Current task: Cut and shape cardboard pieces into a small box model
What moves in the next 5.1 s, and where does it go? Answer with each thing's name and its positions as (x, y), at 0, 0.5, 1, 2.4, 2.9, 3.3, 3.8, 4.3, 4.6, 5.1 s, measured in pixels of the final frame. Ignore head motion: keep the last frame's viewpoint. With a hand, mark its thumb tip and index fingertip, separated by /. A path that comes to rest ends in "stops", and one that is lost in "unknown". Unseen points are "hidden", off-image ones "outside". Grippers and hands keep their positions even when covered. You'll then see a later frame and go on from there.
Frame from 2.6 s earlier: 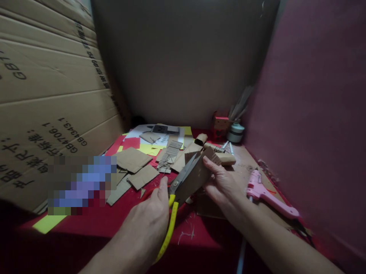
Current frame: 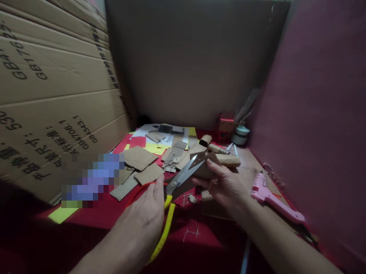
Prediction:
scissors with yellow and red handles: (169, 196) (169, 196) (168, 197) (167, 198) (165, 199) (159, 188) (151, 174) (166, 162) (175, 157) (176, 177)
rectangular corrugated cardboard piece: (193, 177) (193, 177) (192, 178) (192, 179) (190, 180) (184, 192) (189, 182) (203, 167) (209, 158) (215, 156)
left hand: (161, 205)/(163, 180) (154, 210)/(162, 187) (158, 207)/(167, 183) (162, 208)/(166, 180) (156, 216)/(166, 184) unknown
right hand: (208, 161)/(207, 156) (205, 161)/(204, 157) (204, 162)/(204, 160) (204, 161)/(203, 161) (202, 163)/(203, 162) (204, 161)/(202, 159) (203, 164)/(197, 162) (210, 152)/(204, 152) (216, 146)/(211, 145) (220, 146)/(220, 144)

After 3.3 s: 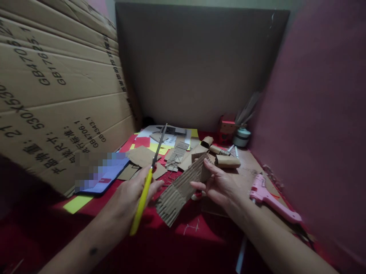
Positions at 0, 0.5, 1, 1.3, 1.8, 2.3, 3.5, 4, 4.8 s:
scissors with yellow and red handles: (161, 184) (154, 170) (169, 160) (177, 156) (178, 175) (176, 178) (174, 182) (171, 170) (179, 144)
rectangular corrugated cardboard piece: (184, 189) (190, 179) (203, 165) (209, 157) (215, 156) (212, 159) (211, 161) (214, 159) (200, 163)
right hand: (203, 160)/(202, 159) (202, 162)/(197, 161) (209, 152)/(204, 151) (215, 147)/(211, 145) (219, 146)/(220, 144) (217, 149)/(217, 148) (217, 152)/(215, 148) (218, 152)/(221, 150) (204, 164)/(197, 157)

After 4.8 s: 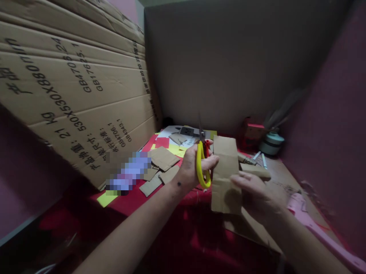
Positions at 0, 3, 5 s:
scissors with yellow and red handles: (202, 151) hidden (213, 159)
rectangular corrugated cardboard piece: (226, 174) (272, 155) (253, 160)
right hand: (231, 177)/(222, 167) (260, 155)/(262, 152) (248, 160)/(245, 155)

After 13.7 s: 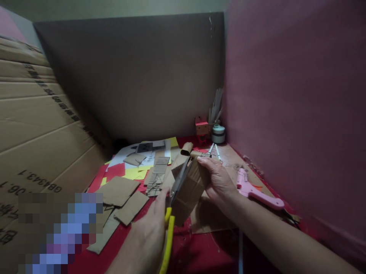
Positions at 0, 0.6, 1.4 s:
scissors with yellow and red handles: (170, 207) (175, 206) (161, 181)
left hand: (170, 217)/(168, 188) (177, 220)/(173, 188) (170, 188)/(162, 172)

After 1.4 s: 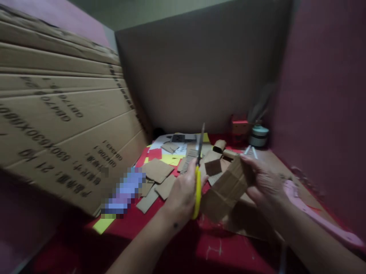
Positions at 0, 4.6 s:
scissors with yellow and red handles: (198, 169) (184, 157)
rectangular corrugated cardboard piece: (228, 189) (199, 148)
left hand: (207, 177)/(198, 161) (197, 159)/(191, 152)

